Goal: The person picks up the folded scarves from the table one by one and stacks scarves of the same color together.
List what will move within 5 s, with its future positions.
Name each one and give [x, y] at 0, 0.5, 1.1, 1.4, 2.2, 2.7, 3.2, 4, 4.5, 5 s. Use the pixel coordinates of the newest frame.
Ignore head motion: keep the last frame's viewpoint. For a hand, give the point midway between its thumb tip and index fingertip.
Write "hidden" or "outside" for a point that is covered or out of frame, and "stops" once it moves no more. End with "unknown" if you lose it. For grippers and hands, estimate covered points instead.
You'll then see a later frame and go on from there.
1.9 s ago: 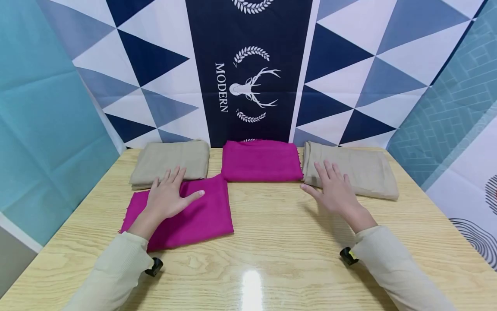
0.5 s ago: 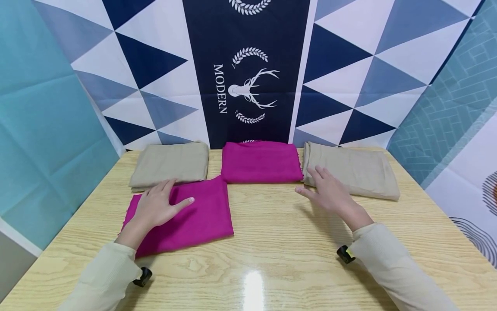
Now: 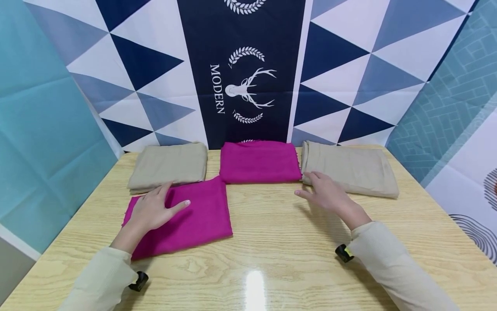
left hand: [188, 190] [186, 189] [180, 190] [179, 191] [168, 192] [160, 195] [148, 199] [141, 206] [145, 212] [143, 214]
right hand: [308, 182] [305, 183] [295, 183] [288, 182] [278, 188] [273, 188] [268, 188] [261, 190] [254, 193] [248, 195]

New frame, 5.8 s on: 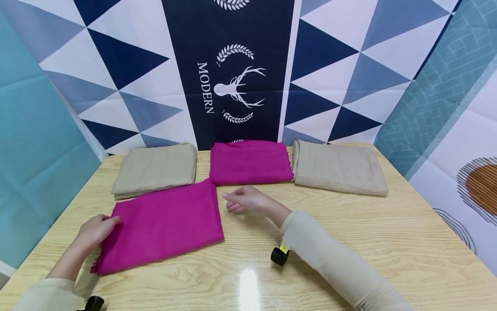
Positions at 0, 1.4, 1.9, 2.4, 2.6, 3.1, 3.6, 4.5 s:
left hand: [122, 218] [121, 224] [120, 227] [128, 228] [129, 224] [135, 222] [133, 220] [123, 220]
right hand: [234, 199] [223, 203] [219, 201] [216, 199] [215, 197] [210, 200] stops

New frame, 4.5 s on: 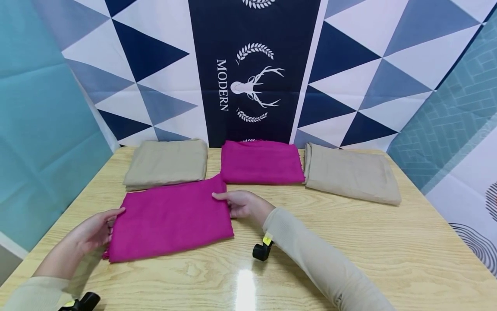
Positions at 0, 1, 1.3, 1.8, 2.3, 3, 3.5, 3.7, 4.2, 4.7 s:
folded magenta scarf: [175, 216] [175, 217] [174, 217] [174, 215] [182, 209] [202, 205] [214, 207] [217, 207] [225, 208] [231, 207]
right hand: [221, 198] [221, 199] [221, 199] [223, 197] [232, 192] [254, 189] [265, 189] [268, 190] [276, 189] [282, 188]

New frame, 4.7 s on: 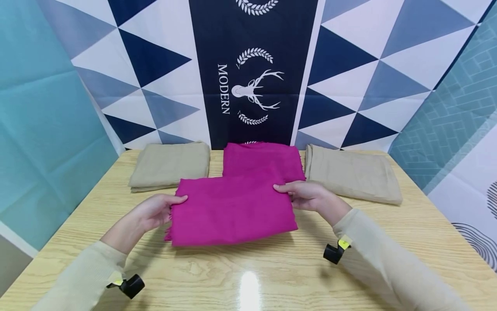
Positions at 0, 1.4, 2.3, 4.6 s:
folded magenta scarf: [232, 207] [259, 204] [278, 205] [320, 215]
left hand: [199, 198] [224, 193] [242, 196] [277, 202]
right hand: [282, 188] [308, 188] [329, 190] unknown

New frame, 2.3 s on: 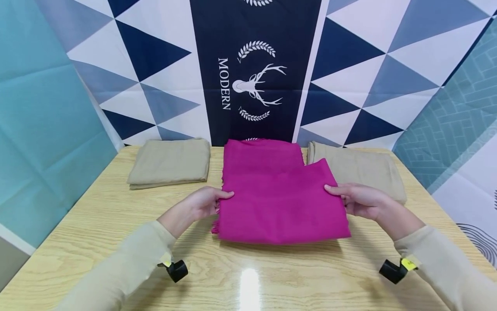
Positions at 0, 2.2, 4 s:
folded magenta scarf: [280, 205] [322, 216] [339, 222]
left hand: [242, 195] [278, 202] [294, 209]

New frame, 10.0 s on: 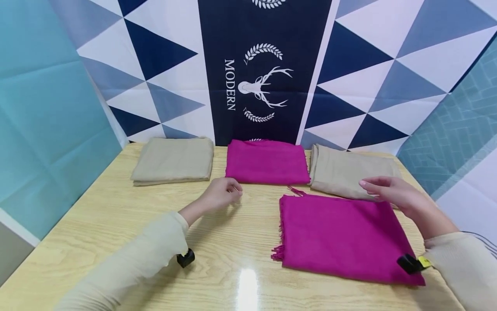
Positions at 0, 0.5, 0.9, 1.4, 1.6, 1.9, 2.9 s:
left hand: [250, 193] [233, 174] [231, 163] [229, 159] [230, 158] [232, 158] [239, 159]
right hand: [371, 182] [335, 168] [316, 160] [312, 151] [313, 154] [309, 154] [307, 157]

